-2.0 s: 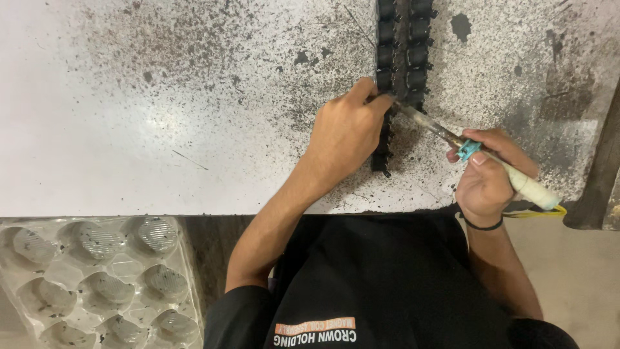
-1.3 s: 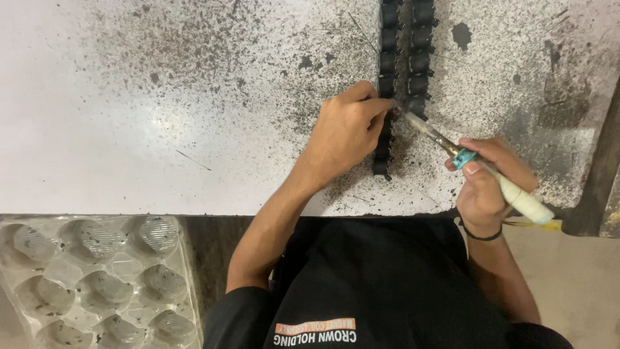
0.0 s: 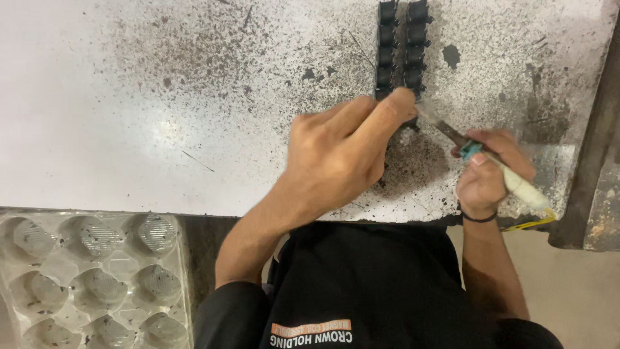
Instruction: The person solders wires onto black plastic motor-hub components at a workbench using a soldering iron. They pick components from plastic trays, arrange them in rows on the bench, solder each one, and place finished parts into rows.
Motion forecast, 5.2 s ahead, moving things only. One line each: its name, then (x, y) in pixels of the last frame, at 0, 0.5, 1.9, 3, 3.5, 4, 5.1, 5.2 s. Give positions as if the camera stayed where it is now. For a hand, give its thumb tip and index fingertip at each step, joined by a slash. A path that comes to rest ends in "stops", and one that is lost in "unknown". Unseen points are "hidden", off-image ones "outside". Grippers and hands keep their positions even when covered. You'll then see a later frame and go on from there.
soldering iron with cream handle and teal collar: (471, 149) (448, 154) (455, 151) (490, 131) (456, 129) (458, 127) (464, 125) (458, 128)
thin solder wire: hidden (386, 99) (390, 96) (402, 94) (390, 79) hidden hidden hidden
left hand: (373, 119)/(395, 109) (369, 109)/(378, 100) (378, 108)/(384, 102) (379, 98)/(388, 92) (366, 86)/(381, 75) (378, 84)/(382, 82) stops
right hand: (484, 158)/(479, 138) (455, 161)/(452, 141) (467, 161)/(460, 137) (500, 141)/(494, 120) (465, 136)/(462, 114) (468, 131)/(462, 114) (473, 133)/(470, 113) (471, 133)/(465, 116)

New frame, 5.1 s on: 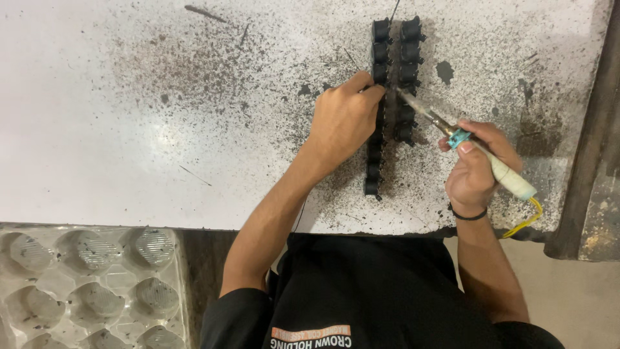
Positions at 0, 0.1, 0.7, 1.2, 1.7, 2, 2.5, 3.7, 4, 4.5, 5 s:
soldering iron with cream handle and teal collar: (458, 138) (452, 140) (450, 141) (467, 115) (452, 116) (454, 115) (457, 115) (453, 117) (485, 95) (453, 96) (458, 93)
thin solder wire: hidden hidden hidden hidden (384, 72) (388, 70) (387, 72) hidden hidden (386, 52) hidden
left hand: (374, 99)/(380, 94) (373, 99)/(380, 92) (365, 99)/(375, 90) (366, 39)/(397, 29) (366, 80)/(376, 72) (374, 73)/(382, 68) (372, 75)/(381, 70) (377, 70)/(380, 66) (394, 41)/(406, 40) (365, 58)/(377, 48) (375, 55)/(379, 54)
right hand: (467, 145)/(463, 126) (465, 145)/(459, 129) (460, 147)/(454, 129) (482, 124)/(475, 104) (461, 123)/(456, 105) (464, 120)/(459, 102) (467, 122)/(460, 106) (463, 120)/(457, 101) (498, 101)/(489, 84) (462, 101)/(456, 83) (469, 97)/(460, 81)

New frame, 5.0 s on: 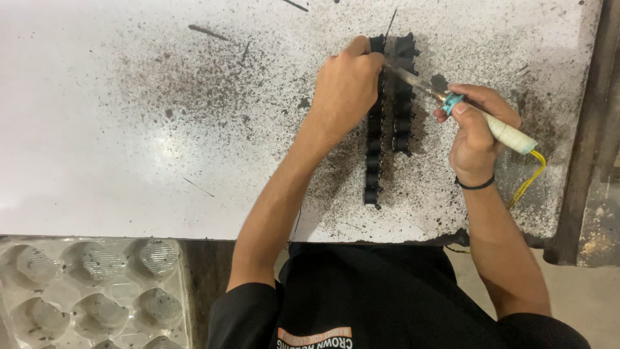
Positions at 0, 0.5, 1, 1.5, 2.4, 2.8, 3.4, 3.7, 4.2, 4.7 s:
soldering iron with cream handle and teal collar: (453, 104) (456, 103) (453, 102) (486, 91) (448, 79) (452, 77) (456, 77) (451, 77) (454, 77) (482, 64)
left hand: (372, 68)/(376, 66) (373, 69)/(378, 66) (372, 65)/(378, 61) (386, 49)/(382, 51) (368, 46)/(375, 41) (373, 44)/(376, 43) (371, 48)/(375, 44) (370, 45)/(374, 41) (374, 39)/(375, 41) (393, 4)/outside
right hand: (464, 108)/(455, 92) (469, 105)/(459, 90) (467, 107)/(458, 90) (498, 92)/(490, 76) (457, 81)/(451, 65) (463, 77)/(454, 64) (466, 78)/(457, 64) (462, 78)/(454, 64) (468, 78)/(458, 64) (498, 62)/(493, 55)

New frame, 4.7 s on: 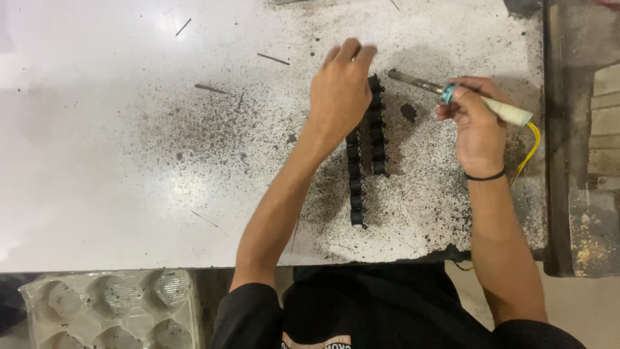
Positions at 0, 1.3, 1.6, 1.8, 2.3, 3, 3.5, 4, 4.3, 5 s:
soldering iron with cream handle and teal collar: (449, 93) (447, 103) (451, 106) (452, 106) (449, 108) (449, 109) (456, 125) (448, 128) (452, 127) (454, 125)
thin solder wire: hidden (380, 84) (381, 87) (382, 87) (381, 86) (382, 85) (381, 93) (385, 101) stops
left hand: (359, 54)/(379, 34) (370, 83)/(375, 82) (372, 86)/(374, 87) (374, 87)/(376, 87) (372, 87)/(376, 85) (373, 85)/(374, 86) (367, 94)/(372, 89) (372, 101)/(378, 99) (375, 100)/(379, 99) (378, 103)/(379, 102)
right hand: (462, 90)/(457, 84) (460, 100)/(453, 94) (464, 103)/(457, 98) (467, 103)/(457, 98) (463, 104)/(457, 97) (462, 107)/(454, 102) (471, 124)/(463, 116) (459, 128)/(451, 118) (465, 127)/(456, 118) (470, 123)/(460, 116)

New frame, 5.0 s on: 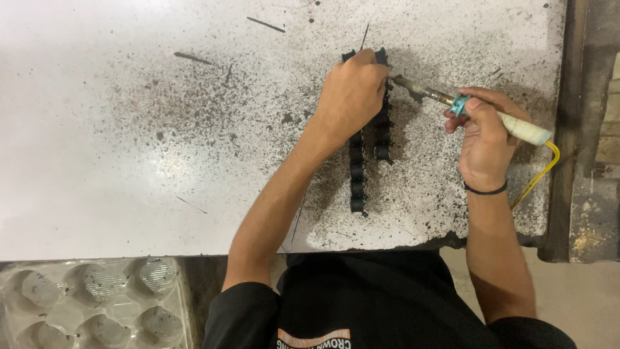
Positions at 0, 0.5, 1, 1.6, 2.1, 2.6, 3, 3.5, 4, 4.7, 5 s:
soldering iron with cream handle and teal collar: (460, 105) (465, 104) (461, 106) (487, 110) (458, 130) (461, 128) (462, 132) (461, 133) (461, 133) (458, 149) (462, 148)
thin solder wire: (389, 78) hidden hidden hidden (391, 94) (391, 95) (392, 96) (391, 95) (391, 94) (392, 112) hidden
left hand: (380, 78)/(381, 77) (375, 75)/(381, 73) (380, 75)/(380, 73) (372, 73)/(369, 68) (374, 96)/(381, 91) (380, 97)/(384, 94) (382, 97)/(384, 94) (379, 98)/(383, 95) (383, 93)/(385, 87) (377, 118)/(383, 110) (377, 119)/(384, 112)
right hand: (477, 103)/(468, 94) (480, 105)/(471, 97) (480, 104)/(471, 95) (497, 111)/(488, 100) (473, 130)/(465, 120) (475, 131)/(466, 121) (477, 133)/(469, 123) (480, 134)/(470, 125) (475, 132)/(464, 125) (475, 151)/(465, 142) (479, 150)/(467, 141)

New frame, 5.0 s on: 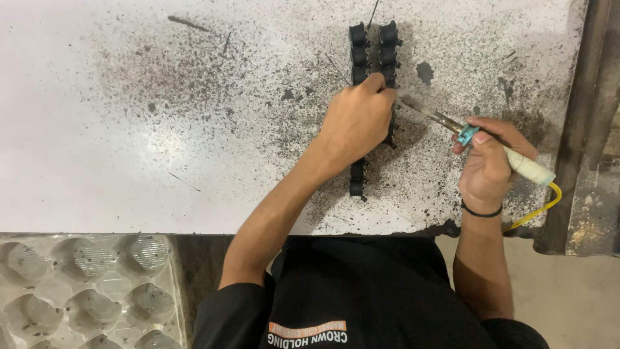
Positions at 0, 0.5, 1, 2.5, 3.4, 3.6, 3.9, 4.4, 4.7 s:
soldering iron with cream handle and teal collar: (468, 135) (470, 137) (469, 141) (463, 166) (465, 169) (466, 168) (469, 166) (490, 175) (463, 187)
thin solder wire: hidden hidden hidden hidden hidden hidden hidden (386, 119) (395, 140)
left hand: (381, 101)/(390, 94) (384, 99)/(392, 95) (384, 97)/(388, 94) (382, 125)/(386, 119) (385, 121)/(390, 116) (382, 122)/(391, 116) (379, 120)/(386, 117) (378, 129)/(380, 119) (375, 145)/(388, 135)
right hand: (485, 138)/(474, 127) (487, 140)/(477, 129) (489, 143)/(479, 132) (479, 171)/(472, 157) (482, 174)/(478, 158) (484, 174)/(476, 159) (482, 172)/(478, 158) (504, 181)/(496, 167) (479, 194)/(473, 180)

